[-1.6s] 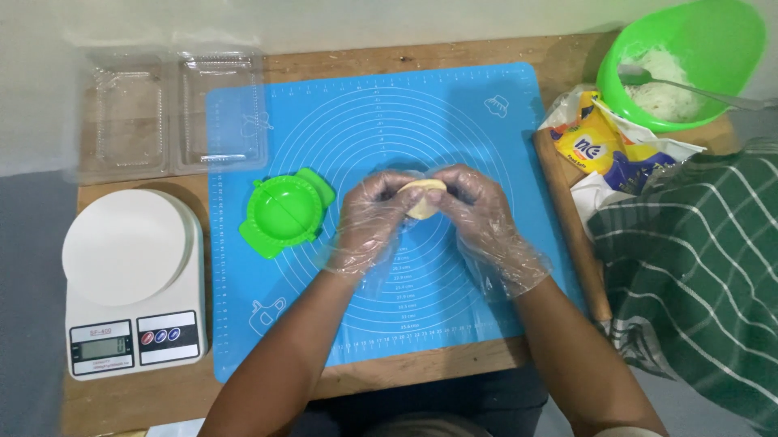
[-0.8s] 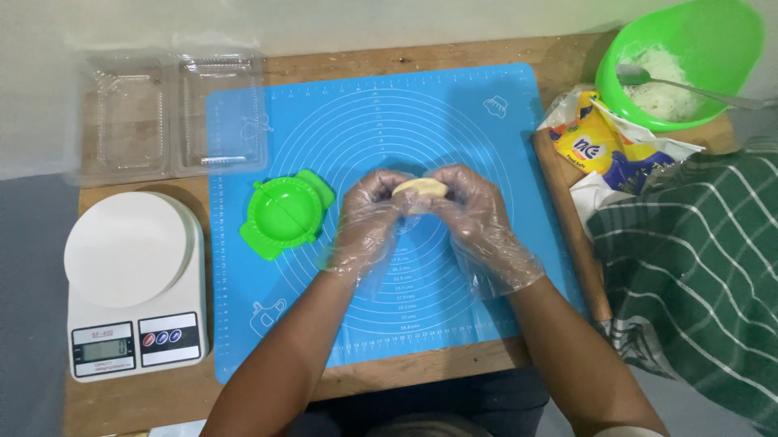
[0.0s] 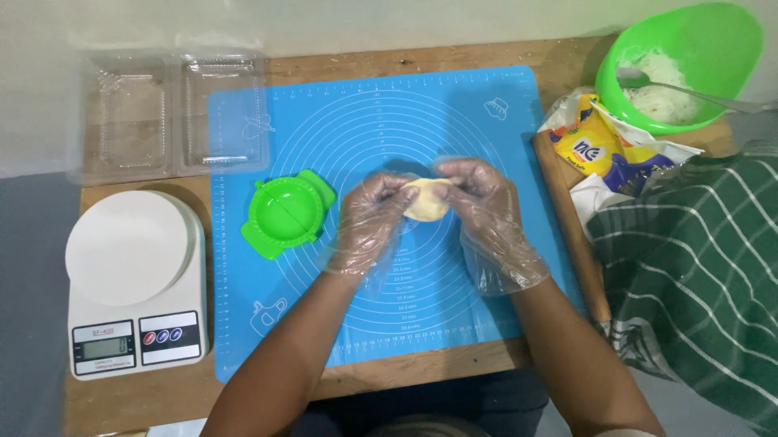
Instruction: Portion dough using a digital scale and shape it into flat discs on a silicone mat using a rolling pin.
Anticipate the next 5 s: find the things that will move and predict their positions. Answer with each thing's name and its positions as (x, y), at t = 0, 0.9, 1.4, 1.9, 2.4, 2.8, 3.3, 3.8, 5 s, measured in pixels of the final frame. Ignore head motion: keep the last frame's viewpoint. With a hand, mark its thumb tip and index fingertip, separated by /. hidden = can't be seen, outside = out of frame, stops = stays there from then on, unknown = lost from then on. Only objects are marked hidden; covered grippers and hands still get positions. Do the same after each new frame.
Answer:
left hand: (424, 188)/(420, 178) (412, 185)/(412, 175) (439, 198)/(422, 170) (427, 187)/(421, 175) (412, 180)/(408, 175) (415, 185)/(414, 181) (420, 181)/(412, 171) (432, 194)/(425, 182) (435, 196)/(421, 170)
right hand: (429, 186)/(437, 165) (423, 191)/(431, 165) (424, 190)/(426, 172) (424, 195)/(428, 185) (434, 184)/(433, 182) (430, 193)/(431, 183) (429, 188)/(431, 179) (424, 187)/(427, 186) (424, 191)/(431, 178)

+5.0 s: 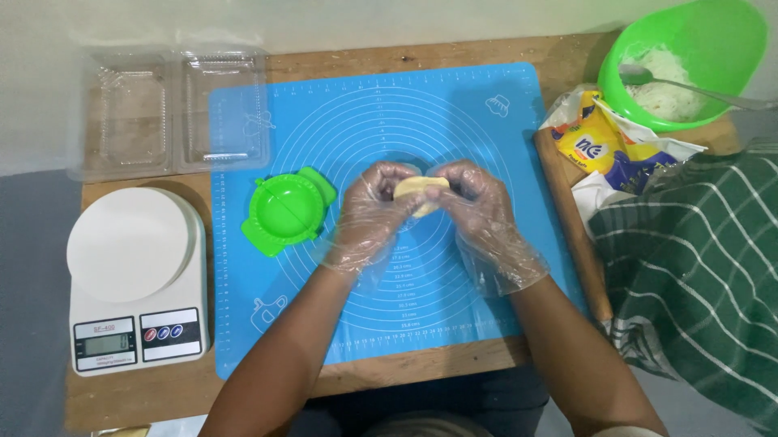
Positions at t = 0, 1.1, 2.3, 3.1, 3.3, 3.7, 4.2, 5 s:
left hand: (435, 194)/(421, 169) (423, 182)/(423, 173) (400, 176)/(406, 171) (427, 191)/(422, 180) (418, 182)/(414, 177) (426, 191)/(421, 178) (419, 171)/(415, 168) (433, 203)/(428, 180)
right hand: (425, 189)/(431, 176) (433, 184)/(435, 175) (420, 193)/(432, 163) (431, 184)/(429, 181) (419, 194)/(426, 171) (430, 184)/(430, 181) (414, 203)/(423, 171) (426, 184)/(430, 186)

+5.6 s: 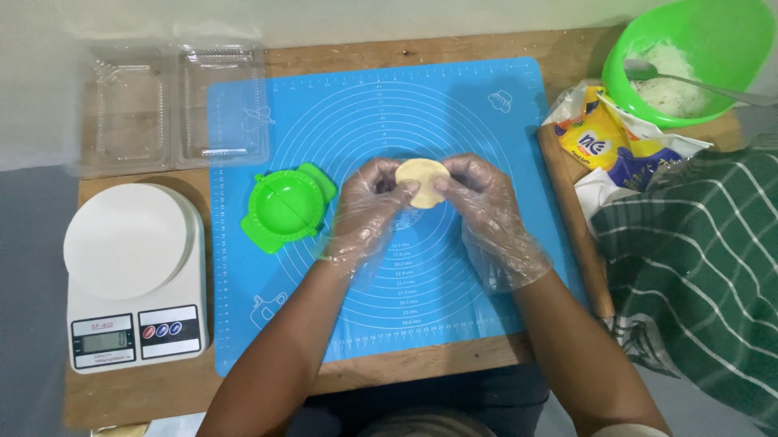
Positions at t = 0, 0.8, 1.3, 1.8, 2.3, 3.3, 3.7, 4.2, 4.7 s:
left hand: (424, 185)/(414, 170) (429, 186)/(413, 172) (436, 194)/(430, 174) (423, 184)/(417, 179) (424, 173)/(419, 165) (433, 183)/(424, 161) (428, 173)/(422, 155) (420, 168)/(422, 152) (422, 185)/(418, 170)
right hand: (433, 180)/(436, 169) (417, 194)/(432, 165) (438, 179)/(436, 173) (435, 173)/(433, 171) (434, 182)/(443, 157) (433, 182)/(433, 176) (419, 194)/(429, 174) (424, 191)/(435, 165) (436, 180)/(439, 170)

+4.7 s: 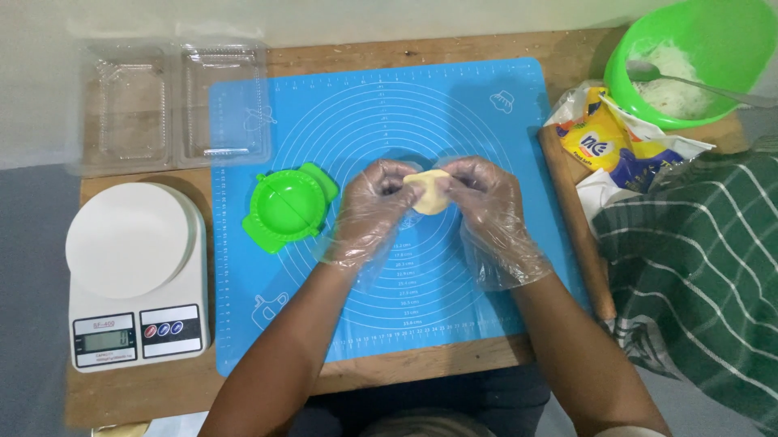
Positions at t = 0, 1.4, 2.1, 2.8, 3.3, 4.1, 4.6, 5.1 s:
pale yellow dough disc: (428, 192) (415, 188) (423, 196) (414, 184) (414, 182) (417, 187) (434, 177) (410, 178)
left hand: (422, 185)/(418, 170) (420, 176)/(416, 168) (414, 177)/(414, 170) (418, 177)/(406, 146) (422, 180)/(411, 157) (425, 174)/(419, 163) (421, 166)/(419, 152) (402, 165)/(403, 137)
right hand: (436, 179)/(439, 169) (428, 190)/(433, 177) (433, 176)/(433, 171) (428, 182)/(432, 161) (427, 189)/(433, 171) (428, 179)/(432, 153) (437, 166)/(438, 161) (420, 184)/(428, 163)

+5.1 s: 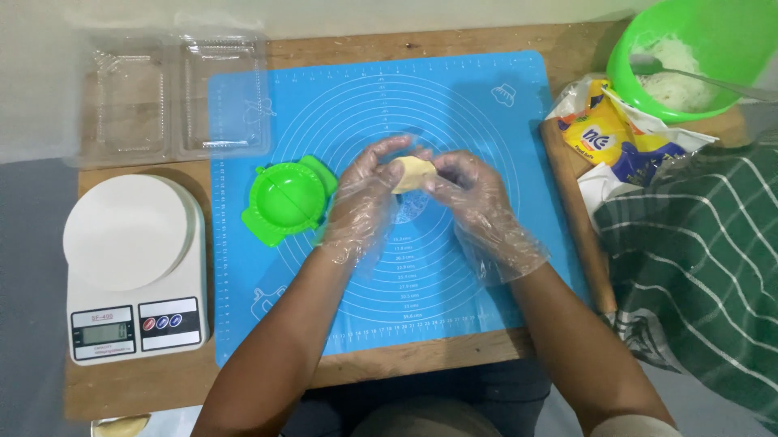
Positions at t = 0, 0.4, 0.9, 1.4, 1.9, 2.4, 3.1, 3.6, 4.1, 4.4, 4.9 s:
pale yellow dough disc: (412, 174) (419, 180) (426, 188) (419, 177) (418, 182) (427, 190) (425, 184) (419, 184) (421, 181) stops
left hand: (405, 161)/(406, 133) (431, 184)/(415, 147) (440, 195)/(428, 167) (424, 166)/(415, 165) (431, 173)/(418, 151) (429, 180)/(420, 174) (418, 170)/(414, 169) (423, 174)/(420, 167) (429, 170)/(422, 157) (402, 160)/(409, 169) (428, 181)/(418, 154)
right hand: (423, 180)/(430, 159) (425, 184)/(432, 163) (430, 170)/(437, 166) (427, 177)/(434, 161) (428, 189)/(436, 174) (433, 176)/(434, 178) (437, 168)/(442, 163) (432, 179)/(438, 164) (430, 187)/(435, 171) (435, 180)/(436, 170) (438, 176)/(440, 149)

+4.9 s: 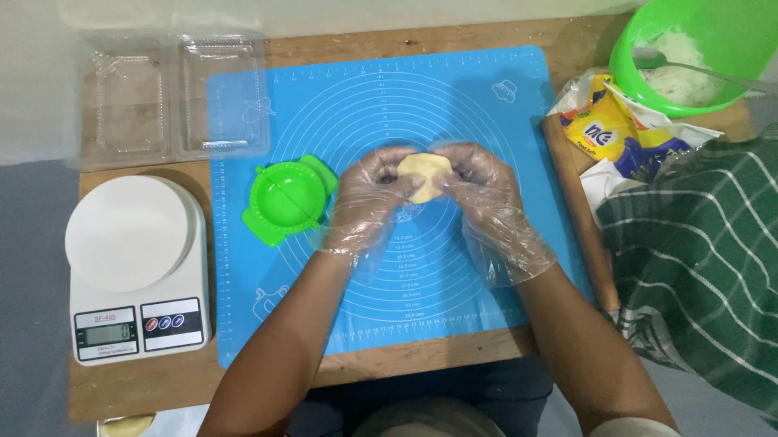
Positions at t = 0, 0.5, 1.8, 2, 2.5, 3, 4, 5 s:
pale yellow dough disc: (424, 177) (421, 175) (399, 184) (394, 180) hidden hidden (394, 180) (394, 180)
wooden rolling pin: (581, 214) (581, 214) (581, 214) (581, 214) (572, 187) (566, 183) (393, 170) (413, 183)
left hand: (426, 180)/(416, 153) (417, 168)/(411, 156) (387, 174)/(382, 170) (381, 160)/(376, 140) (463, 125)/(452, 61) (462, 148)/(461, 99) (353, 183)/(343, 161) (361, 188)/(355, 157)
right hand: (436, 174)/(438, 147) (434, 176)/(443, 144) (429, 163)/(435, 151) (524, 142)/(535, 122) (533, 125)/(543, 114) (519, 133)/(520, 105) (440, 154)/(455, 128) (468, 182)/(468, 151)

